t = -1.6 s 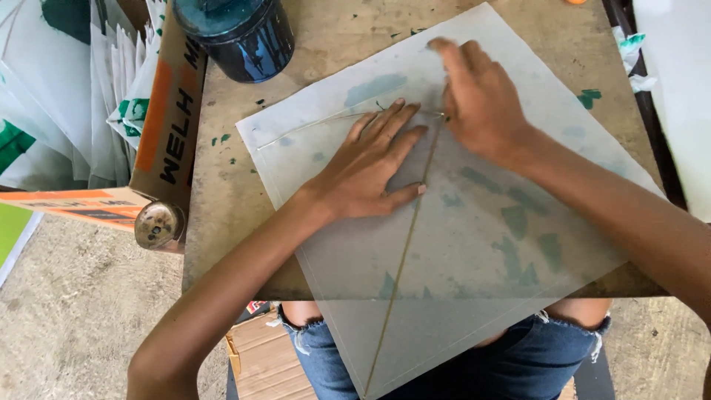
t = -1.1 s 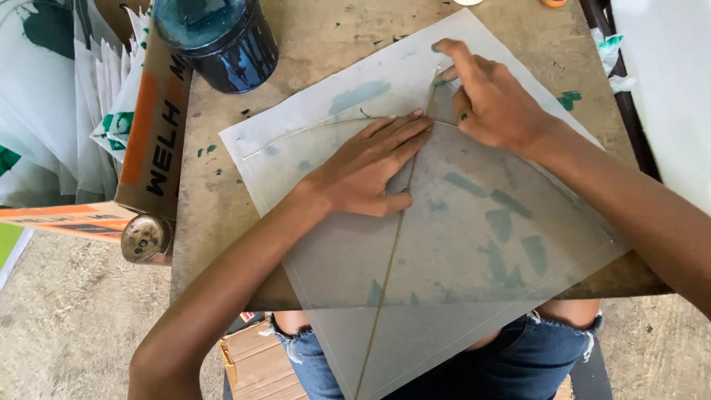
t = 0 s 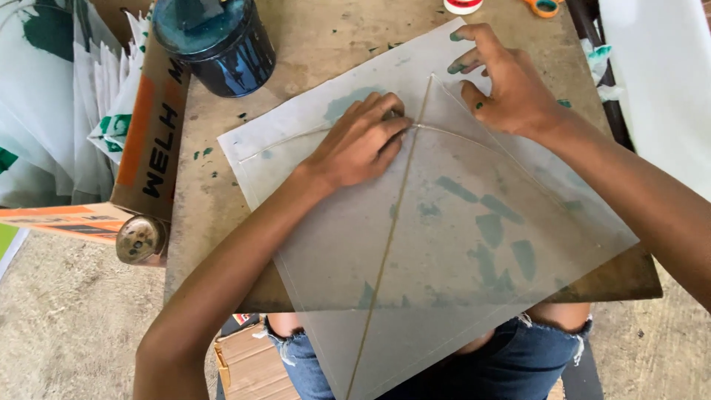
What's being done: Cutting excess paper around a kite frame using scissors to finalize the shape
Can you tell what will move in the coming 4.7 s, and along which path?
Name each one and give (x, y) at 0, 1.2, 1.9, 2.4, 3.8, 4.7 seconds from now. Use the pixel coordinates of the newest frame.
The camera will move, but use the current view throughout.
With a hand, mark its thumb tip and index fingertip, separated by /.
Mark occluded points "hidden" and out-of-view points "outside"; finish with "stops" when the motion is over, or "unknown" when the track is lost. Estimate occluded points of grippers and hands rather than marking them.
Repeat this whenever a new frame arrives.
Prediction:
white paper kite with bamboo frame: (405, 200) (372, 184) (371, 177) stops
left hand: (400, 136)/(411, 125) (336, 108)/(350, 109) (322, 107)/(343, 105) (342, 115)/(345, 111) (341, 116)/(339, 112) (342, 115)/(348, 110)
right hand: (466, 86)/(458, 37) (446, 82)/(441, 28) (406, 117)/(394, 77) (397, 124)/(382, 88) (373, 105)/(361, 64) (357, 100)/(345, 60)

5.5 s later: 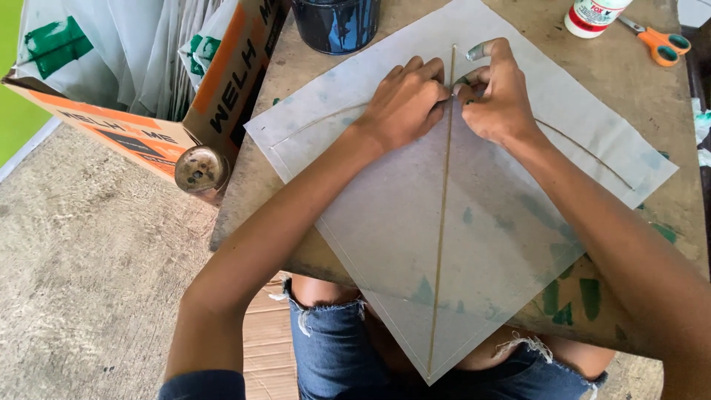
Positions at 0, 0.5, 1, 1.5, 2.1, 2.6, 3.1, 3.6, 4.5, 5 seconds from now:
left hand: (437, 106)/(443, 103) (440, 104)/(440, 105) (438, 107)/(445, 89) (441, 108)/(451, 100) (437, 106)/(442, 101) (437, 106)/(438, 100) (438, 106)/(438, 98) (435, 105)/(439, 96) (435, 106)/(448, 84) (438, 107)/(450, 85)
right hand: (469, 87)/(473, 59) (462, 89)/(474, 59) (481, 90)/(485, 57) (487, 97)/(488, 57) (484, 106)/(459, 88) (478, 114)/(453, 93) (481, 116)/(452, 98) (482, 122)/(451, 107) (480, 119)/(453, 92) (496, 112)/(473, 83)

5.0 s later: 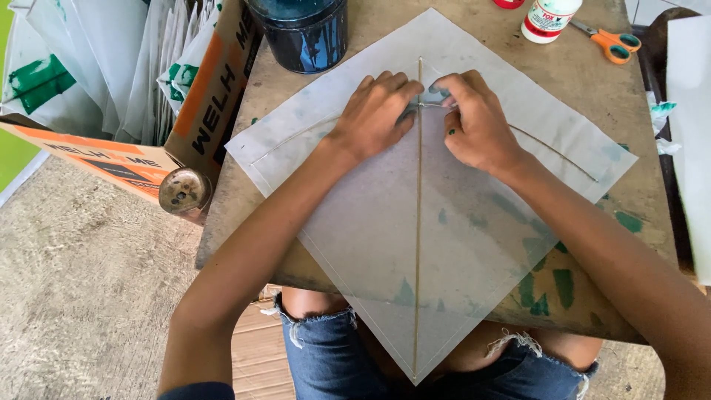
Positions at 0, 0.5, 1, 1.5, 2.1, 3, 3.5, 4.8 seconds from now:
white paper kite with bamboo frame: (422, 181) (423, 182) (422, 182) (423, 185) (431, 187) (422, 188) (420, 194) (408, 218)
left hand: (407, 115)/(416, 95) (410, 114)/(421, 106) (407, 113)/(413, 108) (413, 110)/(414, 93) (492, 122)/(490, 91) (444, 116)/(445, 113) (418, 105)/(434, 114) (406, 128)/(416, 138)
right hand: (460, 116)/(436, 92) (466, 119)/(448, 87) (440, 106)/(434, 75) (467, 114)/(483, 105) (487, 122)/(493, 108) (507, 132)/(509, 104) (506, 131)/(498, 109) (485, 146)/(468, 119)

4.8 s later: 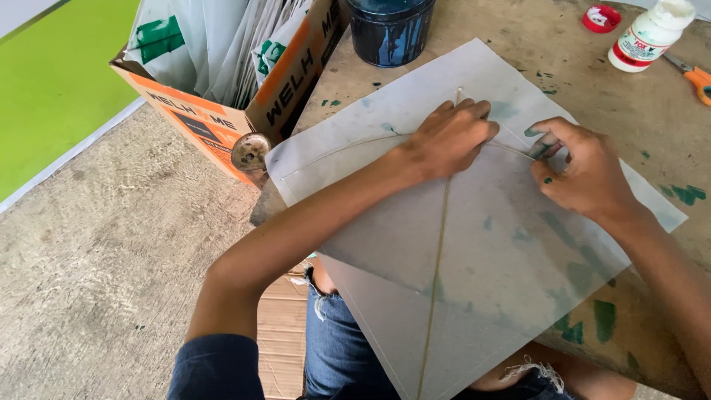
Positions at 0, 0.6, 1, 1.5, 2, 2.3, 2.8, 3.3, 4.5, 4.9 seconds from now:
white paper kite with bamboo frame: (450, 220) (442, 221) (433, 221) (424, 218) (433, 200) stops
orange-handled scissors: (698, 77) (698, 77) (698, 77) (698, 77) (697, 76) (702, 86) outside (692, 88) (693, 185) outside
left hand: (466, 133)/(474, 144) (465, 141)/(468, 142) (456, 144)/(459, 144) (467, 139)/(472, 136) (613, 127)/(622, 106) (673, 97)/outside (693, 90)/(704, 91) (691, 99)/(707, 103) (627, 177)/(640, 169) (621, 172)/(629, 173)
right hand: (544, 164)/(532, 135) (526, 157)/(517, 133) (523, 161)/(512, 135) (542, 141)/(545, 111) (702, 90)/outside (698, 91)/outside (708, 92)/outside (688, 102)/outside (661, 210)/(673, 197) (687, 213)/(691, 193)

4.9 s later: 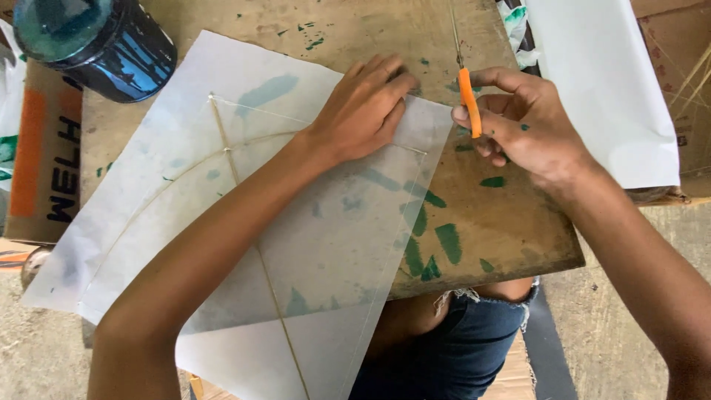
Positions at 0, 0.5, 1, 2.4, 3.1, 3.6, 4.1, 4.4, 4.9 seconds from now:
white paper kite with bamboo frame: (250, 228) (250, 228) (250, 228) (250, 228) (255, 216) (256, 217) (260, 216) (262, 223) (262, 230)
orange-handled scissors: (464, 80) (468, 101) (498, 122) (512, 154) (516, 159) (504, 157) (501, 155) (509, 159) (530, 158)
left hand: (400, 96)/(410, 92) (407, 102)/(415, 98) (408, 103)/(407, 100) (424, 116)/(418, 101) (429, 101)/(424, 94) (448, 97)/(432, 101) (454, 95)/(442, 101) (452, 97)/(445, 103) (454, 98)/(453, 99)
right hand: (452, 116)/(455, 91) (489, 138)/(456, 106) (527, 155)/(491, 147) (536, 185)/(532, 183) (538, 190)/(542, 190) (519, 189)/(522, 193) (509, 188)/(518, 188) (505, 193)/(513, 188) (518, 186)/(515, 180)

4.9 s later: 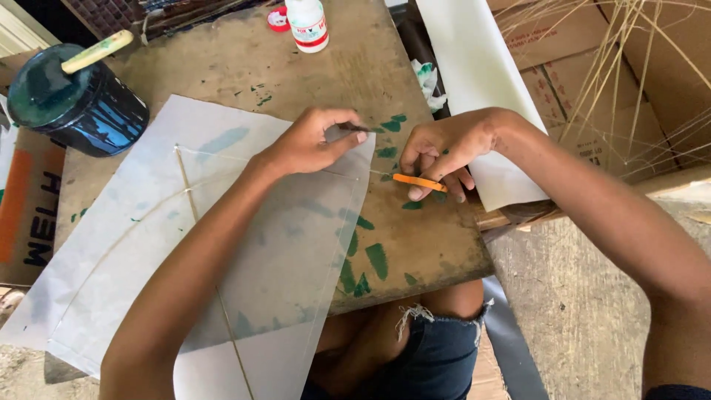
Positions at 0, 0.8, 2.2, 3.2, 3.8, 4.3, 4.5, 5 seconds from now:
right hand: (414, 203)/(420, 199) (412, 200)/(417, 200) (406, 198)/(415, 197) (400, 196)/(407, 200) stops

